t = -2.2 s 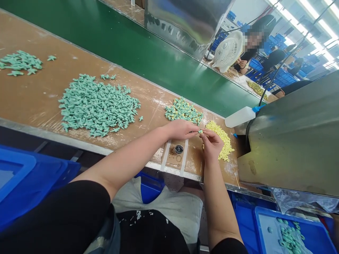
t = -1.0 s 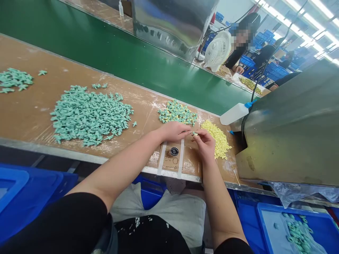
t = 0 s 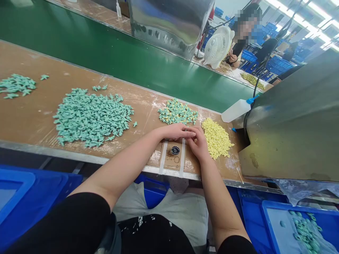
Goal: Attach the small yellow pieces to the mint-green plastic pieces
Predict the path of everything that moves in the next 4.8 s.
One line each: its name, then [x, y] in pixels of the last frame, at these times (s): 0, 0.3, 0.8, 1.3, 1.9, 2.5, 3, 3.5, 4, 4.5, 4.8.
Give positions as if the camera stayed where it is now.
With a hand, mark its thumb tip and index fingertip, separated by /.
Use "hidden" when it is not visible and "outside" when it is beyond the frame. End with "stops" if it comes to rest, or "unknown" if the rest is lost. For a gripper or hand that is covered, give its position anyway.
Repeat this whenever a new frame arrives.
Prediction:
small yellow piece: hidden hidden hidden hidden hidden hidden hidden [201, 144] [187, 146] [183, 151] [182, 152]
left hand: [196, 137]/[191, 140] [195, 138]/[186, 140] [193, 127]/[190, 133] [193, 128]/[188, 131] [193, 126]/[184, 131] [192, 127]/[187, 131] [191, 127]/[190, 130] stops
right hand: [187, 136]/[184, 129] [189, 134]/[187, 133] [196, 129]/[195, 131] [191, 131]/[190, 129] [190, 128]/[188, 128] [193, 129]/[189, 123] [206, 145]/[205, 145] [202, 146]/[201, 146] [190, 147]/[189, 148] [186, 154]/[182, 154] [184, 151]/[184, 153]

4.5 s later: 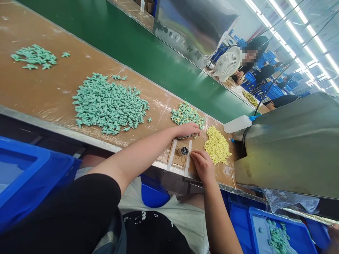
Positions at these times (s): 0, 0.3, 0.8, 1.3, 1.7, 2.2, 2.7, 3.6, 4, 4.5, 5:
small yellow piece: [190, 152] [189, 153] [186, 152] [206, 136] [205, 134] [203, 138] [202, 139] hidden hidden hidden hidden
left hand: [202, 134]/[199, 136] [201, 133]/[199, 137] [200, 133]/[199, 137] [201, 136]/[198, 140] [201, 138]/[196, 140] [198, 140]/[195, 143] [196, 138]/[193, 141] [206, 135]/[206, 135] [207, 132]/[199, 135] [205, 138]/[199, 139] [203, 137]/[197, 139]
right hand: [192, 155]/[188, 155] [192, 153]/[191, 155] [188, 153]/[186, 153] [207, 137]/[207, 137] [207, 136]/[206, 136] [203, 139]/[204, 135] [202, 140]/[201, 138] [196, 136]/[195, 136] [202, 136]/[201, 135] [201, 138]/[201, 129] [201, 137]/[204, 129]

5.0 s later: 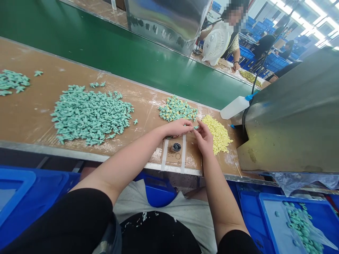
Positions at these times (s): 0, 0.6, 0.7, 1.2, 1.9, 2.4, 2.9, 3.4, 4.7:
small yellow piece: hidden hidden hidden [202, 123] [191, 142] [181, 154] [182, 154] [178, 148] [197, 128]
right hand: [194, 130]/[195, 121] [212, 126]/[211, 122] [211, 127]/[210, 125] [204, 124]/[203, 125] [192, 146]/[190, 143] [184, 156]/[181, 156] [185, 155]/[183, 156] [181, 149]/[178, 150] [197, 130]/[198, 128]

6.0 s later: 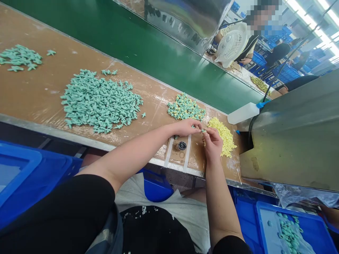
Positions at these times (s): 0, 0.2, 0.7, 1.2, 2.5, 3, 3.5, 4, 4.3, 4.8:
mint-green plastic piece: [203, 131] [202, 131] [217, 132] [215, 132] hidden hidden hidden hidden hidden hidden
small yellow piece: [204, 131] [203, 131] [216, 131] [214, 132] hidden hidden hidden hidden hidden hidden
mint-green plastic piece: hidden hidden hidden hidden [179, 137] [202, 129] [204, 127] [202, 122] stops
small yellow piece: hidden hidden hidden hidden hidden hidden hidden hidden [203, 141] [189, 146]
left hand: [201, 132]/[201, 133] [200, 133]/[201, 132] [202, 132]/[201, 132] [203, 132]/[199, 131] [199, 107]/[195, 111] [204, 116]/[200, 121] [205, 130]/[205, 126] [203, 127]/[200, 127] stops
right hand: [204, 132]/[203, 130] [202, 133]/[201, 130] [219, 131]/[212, 132] [219, 131]/[212, 132] [182, 139]/[178, 138] [201, 131]/[199, 132] [207, 129]/[204, 133] [208, 140]/[207, 142] [205, 142]/[205, 143] [191, 147]/[188, 147]

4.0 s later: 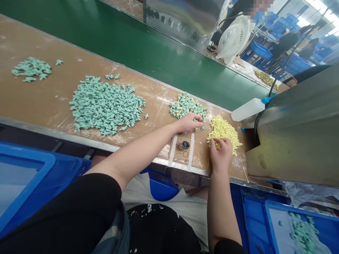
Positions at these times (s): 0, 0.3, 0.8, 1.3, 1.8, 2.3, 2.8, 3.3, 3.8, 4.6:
mint-green plastic piece: [204, 121] [203, 120] [205, 120] [204, 120] [204, 120] [205, 124] [205, 127] [203, 130] [208, 128] [213, 131]
small yellow piece: hidden [206, 140] [192, 145] [192, 147] [187, 147] [209, 127] [206, 128] [204, 130] [208, 128] [212, 131]
left hand: [206, 125]/[202, 125] [206, 125]/[202, 125] [205, 124]/[201, 125] [205, 124]/[201, 125] [204, 125]/[202, 125] [203, 129]/[201, 129] [201, 131]/[201, 132] [199, 132]/[199, 134] [204, 130]/[204, 131] [201, 129]/[202, 129]
right hand: [211, 138]/[210, 140] [208, 141]/[209, 141] [194, 146]/[191, 146] [194, 148]/[192, 149] [189, 147]/[186, 148] [210, 128]/[210, 129] [207, 129]/[206, 129] [205, 130]/[204, 131] [209, 130]/[208, 123] [210, 130]/[208, 127]

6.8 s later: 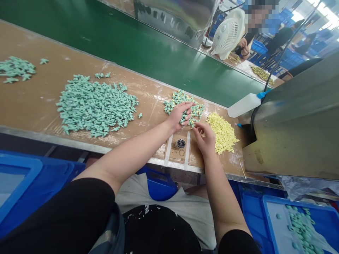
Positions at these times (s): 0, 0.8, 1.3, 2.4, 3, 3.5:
mint-green plastic piece: hidden [188, 128] [205, 122] [198, 116] stops
small yellow piece: hidden hidden hidden [201, 135] [193, 142] [189, 143]
left hand: [194, 103]/[194, 106] [197, 106]/[197, 111] [206, 117]/[203, 122] [201, 113]/[195, 119] stops
right hand: [194, 128]/[193, 123] [189, 131]/[187, 135] [208, 125]/[203, 131] [203, 136]/[202, 136] [196, 144]/[192, 143] [193, 147]/[188, 146]

